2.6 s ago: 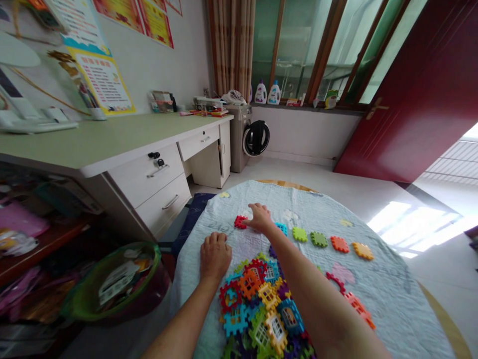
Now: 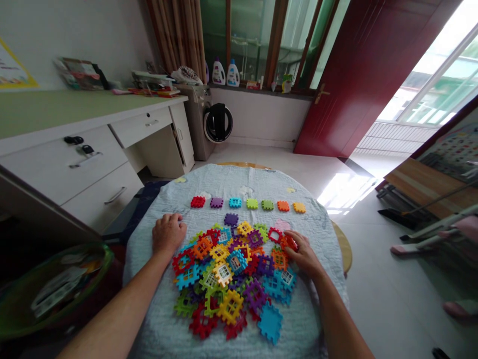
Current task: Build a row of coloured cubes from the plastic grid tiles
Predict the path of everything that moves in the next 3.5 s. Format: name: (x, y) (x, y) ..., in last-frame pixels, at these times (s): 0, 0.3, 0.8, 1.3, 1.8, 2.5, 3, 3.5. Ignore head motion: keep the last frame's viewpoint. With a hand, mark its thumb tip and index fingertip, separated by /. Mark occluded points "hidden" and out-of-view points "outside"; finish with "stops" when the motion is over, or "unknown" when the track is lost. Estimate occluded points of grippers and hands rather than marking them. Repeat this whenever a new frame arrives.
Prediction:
orange grid tile: (288, 242) (303, 238) (297, 239) (298, 238) (293, 247) (291, 249) (300, 239) (299, 241)
orange grid tile: (286, 250) (286, 250) (286, 250) (288, 247) (292, 249) (291, 248) (299, 238) (299, 239)
right hand: (286, 246)/(283, 235) (296, 240)/(298, 231) (296, 242)/(294, 233) (289, 252)/(283, 249) (293, 242)/(287, 239) (292, 255)/(287, 243) (303, 244)/(293, 229) (303, 248)/(290, 233)

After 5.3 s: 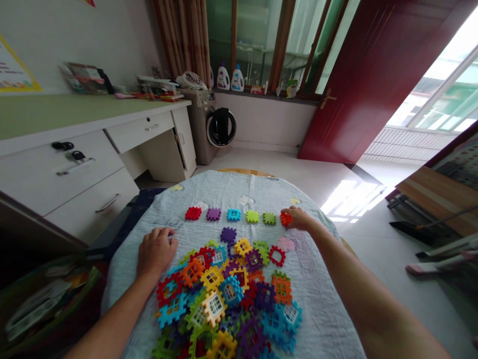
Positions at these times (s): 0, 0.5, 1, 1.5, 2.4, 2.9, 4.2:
left hand: (171, 237)/(172, 233) (171, 237)/(172, 234) (171, 238)/(172, 233) (171, 238)/(172, 233) (174, 243)/(177, 237) (196, 282)/(196, 264) (190, 264)/(194, 248)
right hand: (289, 227)/(281, 212) (294, 241)/(292, 231) (292, 247)/(290, 243) stops

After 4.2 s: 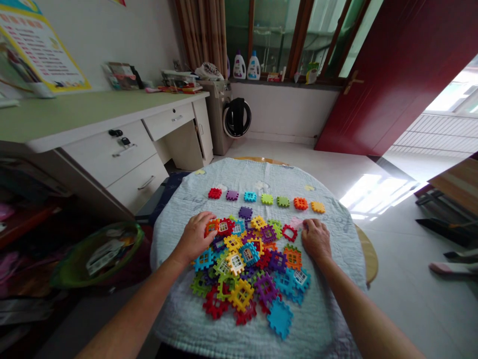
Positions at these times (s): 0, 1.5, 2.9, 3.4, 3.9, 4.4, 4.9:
blue open-frame tile: (249, 253) (253, 231) (257, 227) (265, 230) (267, 230) (246, 222) (247, 220)
blue window tile: hidden hidden (229, 221) (229, 221) (229, 221) (231, 219) (239, 219)
left hand: (215, 230)/(218, 219) (242, 230)/(249, 228) (194, 216)/(194, 212) stops
right hand: (306, 228)/(303, 224) (307, 228)/(303, 224) (264, 232)/(252, 225) (270, 221)/(266, 220) (268, 238)/(261, 223) (246, 229)/(243, 218) (247, 227)/(245, 214)

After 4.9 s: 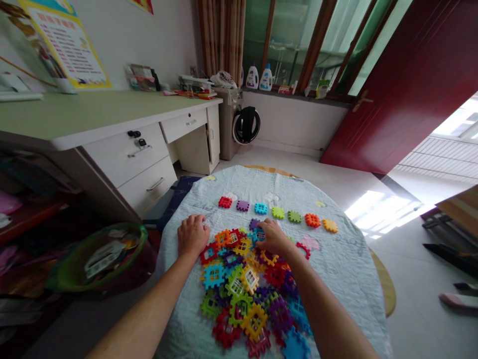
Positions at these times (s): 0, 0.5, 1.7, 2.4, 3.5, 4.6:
blue open-frame tile: (258, 234) (260, 207) stops
blue window tile: (258, 236) (260, 208) stops
yellow open-frame tile: (269, 256) (269, 256) (269, 256) (269, 256) (274, 256) (259, 230)
left hand: (204, 226)/(204, 221) (204, 226)/(204, 221) (204, 226)/(204, 220) (204, 226)/(204, 220) (275, 268)/(272, 252) (262, 253)/(266, 251)
right hand: (259, 242)/(256, 228) (261, 213)/(260, 201) (274, 217)/(273, 206) (321, 264)/(318, 259) (319, 255)/(317, 249) (319, 254)/(317, 250)

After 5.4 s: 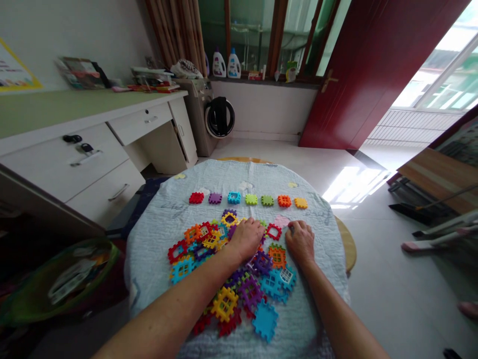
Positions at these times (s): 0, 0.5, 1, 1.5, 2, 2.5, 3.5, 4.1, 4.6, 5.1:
purple grid tile: (257, 234) (251, 228) (238, 235) (239, 234) (238, 234) (239, 234) (239, 233) (182, 207) (174, 216) (174, 215)
left hand: (258, 239)/(261, 234) (246, 230)/(257, 224) (231, 236)/(244, 233) (234, 243)/(243, 230) (229, 241)/(241, 230) (232, 239)/(246, 228) (234, 236)/(245, 228) (180, 217)/(186, 202) (169, 224)/(177, 211) (170, 225)/(179, 214)

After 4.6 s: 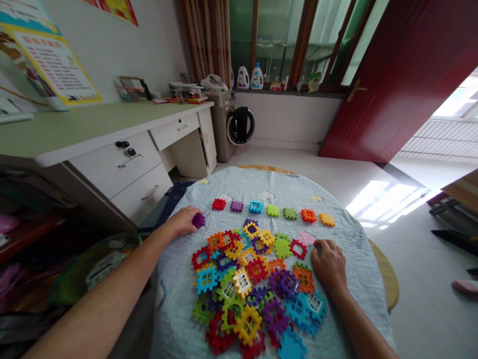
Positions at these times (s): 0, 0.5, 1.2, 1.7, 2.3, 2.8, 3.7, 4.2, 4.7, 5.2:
purple grid tile: (198, 220) (199, 220) (204, 201) stops
lime green solid tile: (282, 247) (282, 247) (282, 247) (282, 247) (282, 247) (282, 247) (282, 247) (282, 247) (282, 248) (292, 248)
left hand: (193, 228)/(201, 216) (195, 229)/(202, 219) (198, 207)/(206, 200) (198, 208)/(207, 201) (195, 230)/(203, 226) (196, 229)/(202, 226) (200, 229)/(204, 226) stops
right hand: (317, 249)/(314, 245) (316, 249)/(314, 245) (316, 249)/(314, 246) (317, 249)/(314, 245) (317, 250)/(314, 245) (317, 250)/(314, 245) (317, 250)/(314, 245) (316, 246)/(312, 242) (289, 258)/(278, 243) (293, 257)/(292, 241)

